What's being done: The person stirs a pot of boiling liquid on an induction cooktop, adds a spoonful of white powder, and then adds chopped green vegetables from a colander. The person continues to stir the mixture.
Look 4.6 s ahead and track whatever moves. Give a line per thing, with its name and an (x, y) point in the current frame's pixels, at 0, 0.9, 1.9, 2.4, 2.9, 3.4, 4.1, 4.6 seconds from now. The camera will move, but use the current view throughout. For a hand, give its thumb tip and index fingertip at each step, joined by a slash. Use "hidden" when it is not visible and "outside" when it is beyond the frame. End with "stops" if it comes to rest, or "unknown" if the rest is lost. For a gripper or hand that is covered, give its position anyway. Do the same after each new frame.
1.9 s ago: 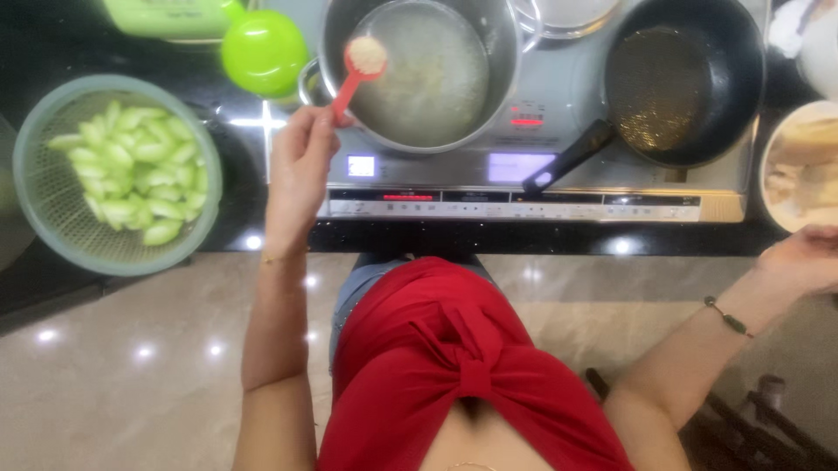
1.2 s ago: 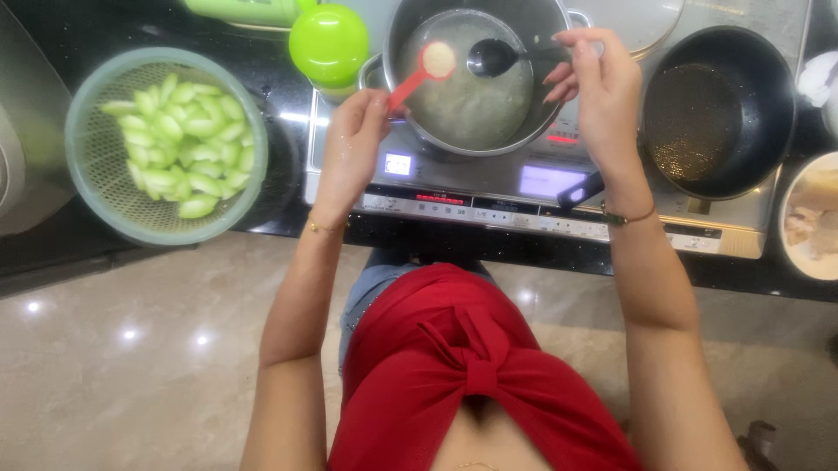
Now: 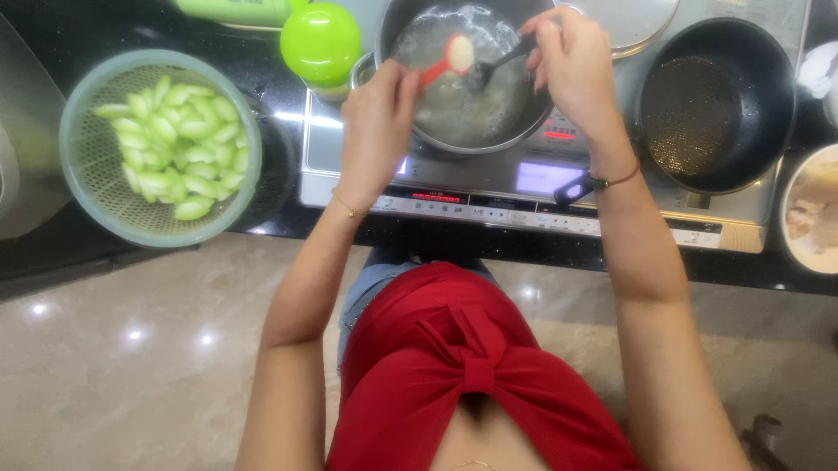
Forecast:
metal stirring spoon: (511, 55) (498, 48) (502, 41) (503, 42) (498, 43) (497, 46) (503, 46) (503, 44)

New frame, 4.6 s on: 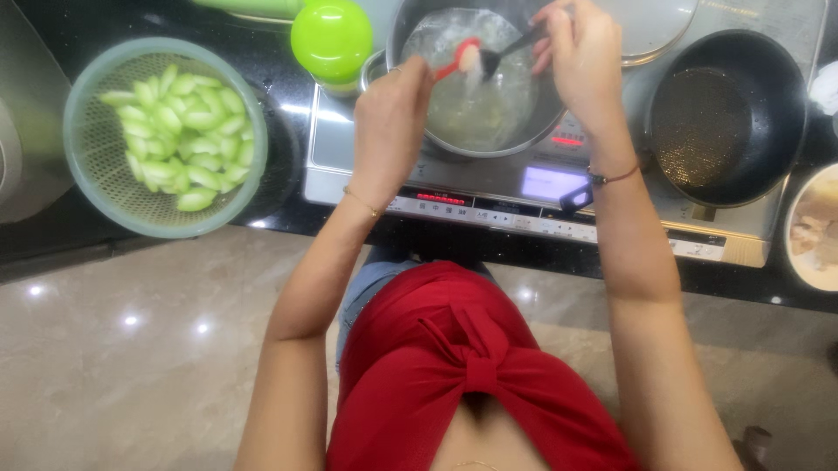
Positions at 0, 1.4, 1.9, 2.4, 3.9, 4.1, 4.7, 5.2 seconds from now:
red plastic measuring spoon: (456, 65) (461, 60) (463, 60) (460, 51) (477, 54) (474, 55) (441, 51) (436, 56)
metal stirring spoon: (516, 46) (510, 61) (516, 54) (519, 50) (516, 47) (517, 30) (518, 63) (482, 46)
left hand: (432, 74)/(419, 83) (433, 71)/(422, 79) (434, 70)/(423, 83) (433, 71)/(425, 80) (444, 87)/(446, 77) (440, 88)/(447, 77) (416, 81)/(410, 77) (404, 82)/(402, 73)
right hand: (551, 11)/(538, 22) (545, 16)/(532, 29) (552, 13)/(537, 26) (555, 8)/(540, 20) (549, 9)/(537, 18) (550, 6)/(535, 15) (551, 17)/(539, 30) (516, 18)/(501, 28)

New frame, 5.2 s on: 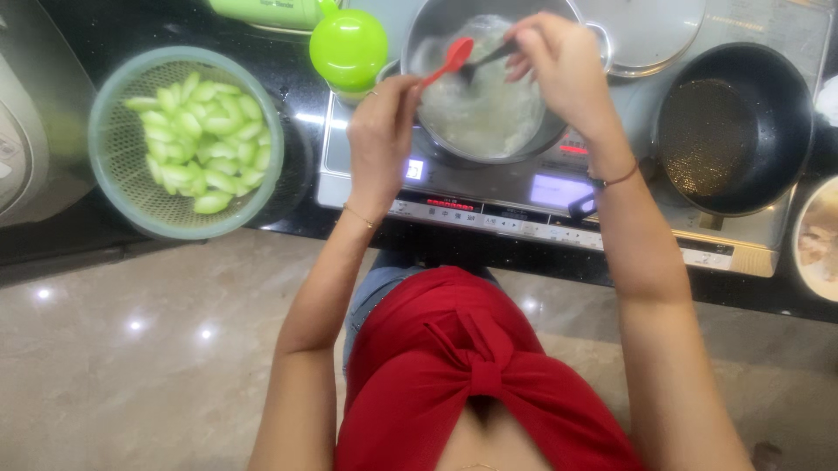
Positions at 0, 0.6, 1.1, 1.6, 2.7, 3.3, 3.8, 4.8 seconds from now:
red plastic measuring spoon: (448, 65) (437, 65) (340, 83) (345, 77) (383, 94) (391, 93) (390, 95) (414, 82)
metal stirring spoon: (492, 56) (518, 36) (534, 66) (477, 86) (498, 104) (509, 71) (474, 103) (529, 76)
left hand: (417, 90)/(414, 82) (404, 106)/(403, 91) (322, 129)/(310, 112) (328, 128)/(314, 113) (356, 139)/(350, 125) (362, 137)/(357, 124) (362, 137)/(358, 125) (392, 130)/(391, 110)
right hand: (526, 29)/(511, 39) (554, 16)/(538, 18) (568, 38)/(556, 41) (512, 73)/(498, 69) (531, 74)/(519, 78) (547, 48)/(529, 51) (499, 86)/(487, 85) (555, 135)/(546, 120)

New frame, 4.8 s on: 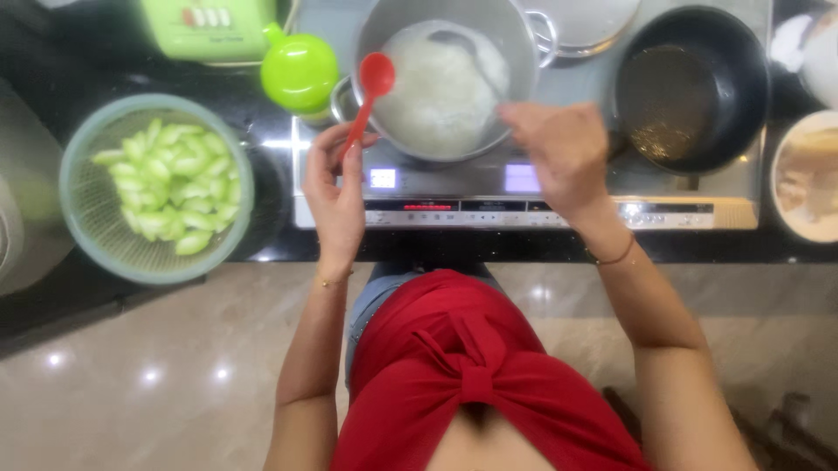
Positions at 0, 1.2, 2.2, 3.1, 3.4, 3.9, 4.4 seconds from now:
red plastic measuring spoon: (369, 96) (392, 81) (163, 176) (27, 279) (175, 189) (320, 137) (324, 137)
metal stirring spoon: (482, 72) (801, 217) (810, 228) stops
pale blue plastic colander: (157, 188) (157, 188) (157, 188) (145, 136) (428, 7) outside outside
chopped green vegetables: (175, 183) (175, 183) (175, 183) (188, 131) (431, 10) (519, 21) (484, 41)
left hand: (355, 145)/(352, 125) (377, 133)/(372, 127) (155, 232)/(170, 231) (44, 338)/(75, 329) (160, 241)/(173, 241) (284, 175)/(288, 180) (289, 173)/(292, 179)
right hand: (514, 126)/(503, 113) (810, 254)/(789, 248) (381, 231)/(367, 212) (310, 157)/(302, 79) (532, 30)/outside (627, 33)/outside (623, 28)/outside

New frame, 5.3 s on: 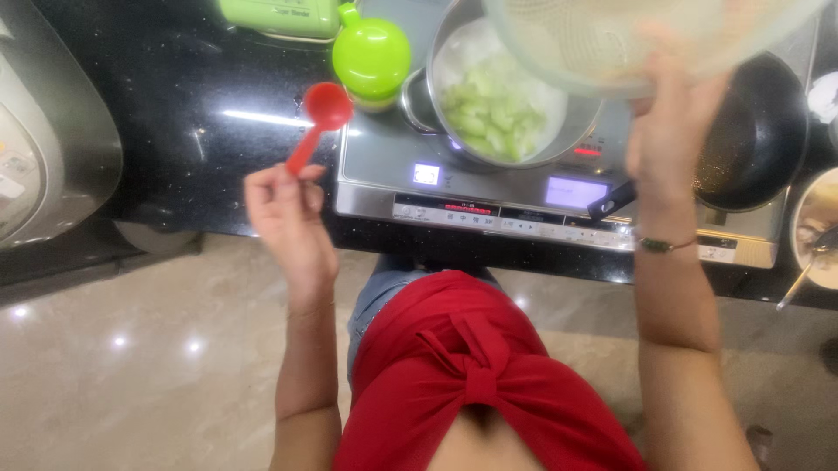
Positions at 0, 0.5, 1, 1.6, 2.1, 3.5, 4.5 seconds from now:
red plastic measuring spoon: (316, 127) (185, 188) (222, 154) (262, 147) (326, 116) (362, 85) (330, 76)
pale blue plastic colander: (642, 20) (198, 141) (208, 136) stops
bright green hinged jar lid: (372, 56) (372, 56) (372, 56) (353, 33) (315, 1) stops
left hand: (278, 173)/(284, 177) (168, 251)/(185, 253) (206, 209)/(212, 206) (238, 195)/(241, 196) (291, 141)/(294, 141) (329, 81)/(323, 88) (282, 87)/(288, 97)
right hand: (657, 57)/(711, 8) (281, 181)/(305, 137) (341, 162)/(365, 121) (329, 126)/(369, 59) (395, 58)/(389, 20) (563, 236)/(555, 220) (770, 276)/(799, 276)

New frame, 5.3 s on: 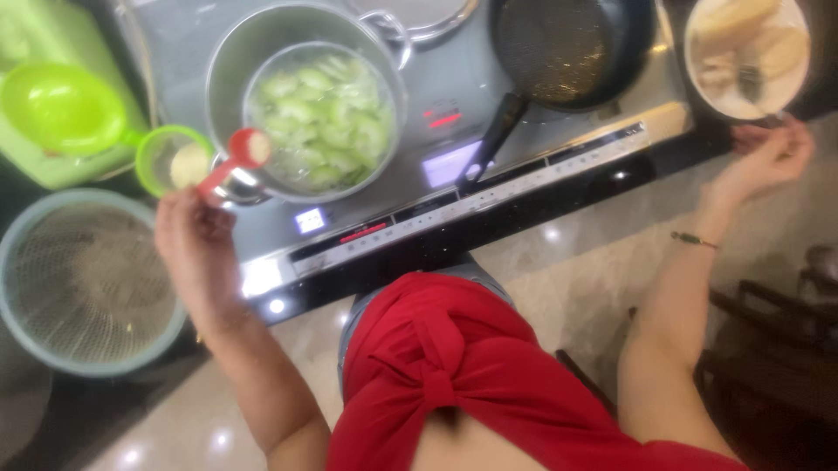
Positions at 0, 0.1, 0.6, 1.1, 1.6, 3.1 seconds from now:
red plastic measuring spoon: (234, 161) (240, 159) (248, 158) (241, 159) (247, 149) (225, 146)
metal stirring spoon: (765, 107) (795, 94) (356, 147) (336, 86) (312, 152) (317, 156)
left hand: (189, 192)/(193, 200) (192, 189)/(197, 196) (207, 193)/(212, 195) (203, 191)/(210, 195) (209, 182)/(217, 184) (193, 181)/(200, 184)
right hand: (780, 126)/(784, 114) (790, 116)/(789, 107) (387, 156)/(370, 143) (341, 106)/(337, 102) (317, 157)/(311, 157) (326, 162)/(318, 161)

